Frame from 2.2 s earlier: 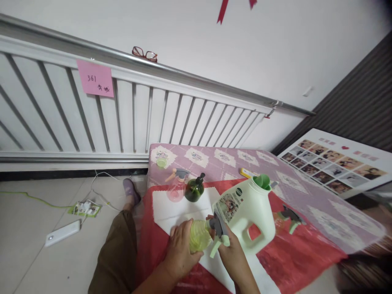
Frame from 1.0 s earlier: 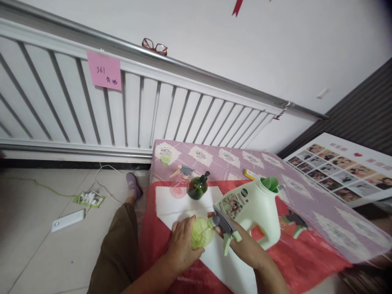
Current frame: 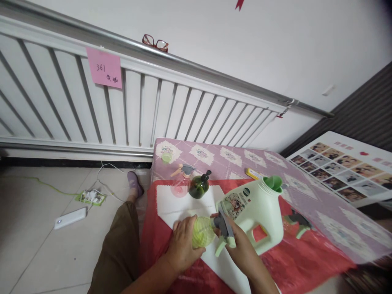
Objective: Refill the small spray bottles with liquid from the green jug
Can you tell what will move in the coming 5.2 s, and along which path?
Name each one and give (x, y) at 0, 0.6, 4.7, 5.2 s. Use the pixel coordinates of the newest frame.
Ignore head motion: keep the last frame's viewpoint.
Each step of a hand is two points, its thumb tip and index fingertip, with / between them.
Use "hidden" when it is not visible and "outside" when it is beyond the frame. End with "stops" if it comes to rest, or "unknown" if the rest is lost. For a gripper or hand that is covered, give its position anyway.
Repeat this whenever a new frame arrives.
yellow-green ribbed bottle: (202, 232) (203, 232) (287, 257) (295, 259)
gray and green trigger spray head: (224, 229) (225, 228) (313, 251) (323, 251)
left hand: (199, 249)/(196, 217) (200, 249)/(196, 217) (200, 249)/(198, 232) (198, 248)/(199, 230)
right hand: (214, 229)/(210, 216) (215, 231)/(209, 219) (310, 268)/(322, 260) unknown

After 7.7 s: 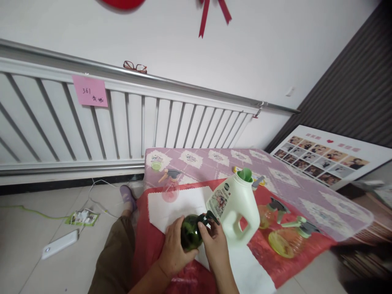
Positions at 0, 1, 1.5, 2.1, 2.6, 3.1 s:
dark green round bottle: (192, 232) (196, 231) (192, 232) (188, 233) (181, 228) (185, 228)
black pump cap: (209, 219) (226, 202) (156, 204) (158, 209) stops
pale green detergent jug: (234, 207) (234, 207) (234, 207) (234, 207) (234, 212) (264, 236)
right hand: (200, 221)/(204, 215) (216, 205)/(220, 203) (153, 203)/(154, 198) (227, 228)/(232, 217) (245, 220)/(245, 216) (283, 230)/(278, 224)

